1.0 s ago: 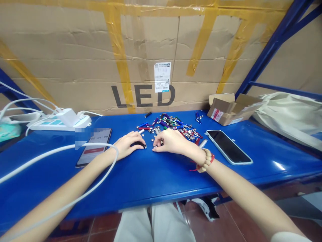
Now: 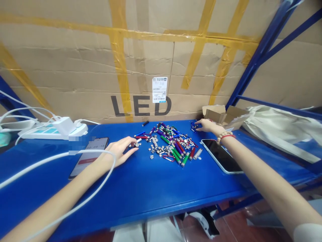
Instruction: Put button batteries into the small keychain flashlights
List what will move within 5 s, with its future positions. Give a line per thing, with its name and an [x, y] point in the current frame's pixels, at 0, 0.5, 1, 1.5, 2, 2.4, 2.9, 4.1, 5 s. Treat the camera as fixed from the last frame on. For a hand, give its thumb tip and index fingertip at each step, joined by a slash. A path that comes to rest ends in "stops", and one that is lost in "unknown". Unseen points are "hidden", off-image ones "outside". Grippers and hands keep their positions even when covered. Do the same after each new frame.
right hand: [197, 129]/[194, 125] [194, 128]/[195, 128] [195, 129]/[195, 128] [200, 125]/[200, 124] [194, 124]/[195, 122] [174, 124]/[172, 124] [145, 155]/[143, 155] [195, 126]/[196, 127] [151, 136]/[150, 131]

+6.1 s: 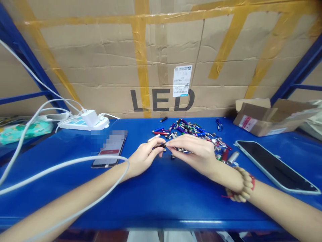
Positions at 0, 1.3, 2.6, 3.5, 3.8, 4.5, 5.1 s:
black keychain flashlight: [160, 146] [151, 140] [156, 153] [157, 154] [151, 146] [154, 148] [157, 151]
left hand: [162, 146]/[166, 147] [155, 139]/[156, 143] [164, 152]/[164, 155] [162, 154]/[161, 158] [161, 142]/[158, 149] [163, 146]/[161, 149] [163, 151]/[163, 154]
right hand: [172, 149]/[167, 148] [175, 146]/[171, 145] [164, 151]/[160, 151] [165, 159]/[162, 157] [170, 147]/[167, 145] [166, 153]/[167, 153] [167, 150]/[165, 150]

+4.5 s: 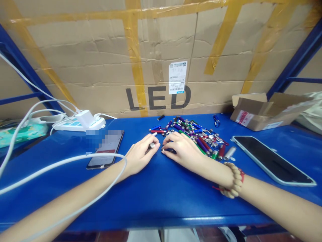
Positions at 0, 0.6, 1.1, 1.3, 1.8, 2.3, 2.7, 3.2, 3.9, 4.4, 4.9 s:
black keychain flashlight: [150, 147] [153, 149] [148, 144] [148, 144] [150, 146] [151, 147] [151, 146] [152, 149] [151, 150] [147, 142] [155, 141]
left hand: [159, 144]/[158, 148] [159, 149]/[160, 152] [155, 141]/[152, 148] [154, 140]/[151, 147] [157, 143]/[155, 149] [158, 144]/[156, 150] [158, 144]/[157, 150] [158, 147]/[159, 153] [158, 148]/[157, 153] [156, 138]/[151, 148] [156, 142]/[159, 144]
right hand: [163, 151]/[164, 151] [163, 147]/[161, 148] [168, 139]/[166, 138] [164, 147]/[163, 139] [162, 150]/[160, 148] [162, 152]/[163, 151] [162, 145]/[161, 144] [162, 149]/[159, 147] [160, 151]/[159, 149] [169, 153]/[170, 152] [166, 137]/[163, 136]

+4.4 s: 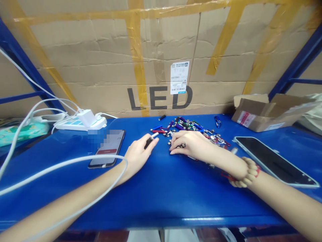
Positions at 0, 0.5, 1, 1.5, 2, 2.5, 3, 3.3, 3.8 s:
black keychain flashlight: [148, 142] [156, 141] [159, 143] [160, 146] [163, 154] [160, 144] [151, 142] stops
left hand: [158, 138]/[152, 147] [158, 142]/[161, 144] [159, 144]/[162, 145] [160, 146]/[165, 147] [162, 154]/[165, 155] [161, 147]/[168, 143] [156, 134]/[157, 139] stops
right hand: [171, 153]/[172, 153] [168, 137]/[165, 136] [168, 139]/[166, 140] [167, 144]/[168, 145] [168, 154]/[173, 162] [165, 141]/[168, 157] [178, 136]/[180, 136] [181, 150]/[181, 145] [179, 143]/[177, 145]

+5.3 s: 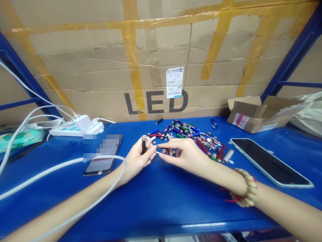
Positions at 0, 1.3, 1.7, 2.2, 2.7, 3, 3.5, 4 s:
black keychain flashlight: [144, 146] [148, 155] [150, 156] [143, 147] [146, 149] [147, 149] [148, 150] [149, 154]
flashlight end cap with blue carabiner: [161, 151] [161, 151] [158, 161] [159, 150] [159, 156] [160, 158] [160, 155] [163, 139]
left hand: [160, 144]/[148, 147] [161, 147]/[159, 154] [163, 150]/[158, 155] [158, 145]/[147, 146] [158, 148]/[150, 152] [159, 149]/[151, 152] [161, 149]/[153, 153] [166, 158]/[150, 158]
right hand: [162, 154]/[156, 148] [160, 154]/[159, 153] [158, 161]/[159, 158] [163, 151]/[158, 148] [161, 159]/[159, 152] [162, 159]/[165, 160] [161, 158]/[164, 162] [167, 144]/[160, 139]

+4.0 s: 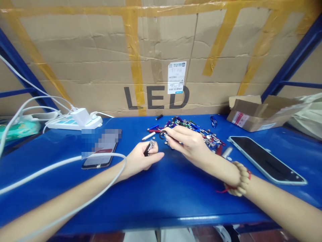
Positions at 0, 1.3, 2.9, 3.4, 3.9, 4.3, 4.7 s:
black keychain flashlight: [149, 149] [150, 143] [226, 121] [160, 159] [145, 133] [142, 135] [143, 135]
left hand: [166, 153]/[150, 153] [164, 148]/[154, 147] [153, 140]/[151, 139] [172, 164]/[166, 155] [157, 134]/[154, 134] [152, 133]/[147, 135] [151, 133]/[147, 135]
right hand: [168, 139]/[161, 134] [166, 137]/[160, 136] [225, 106]/[215, 109] [156, 149]/[148, 142] unknown

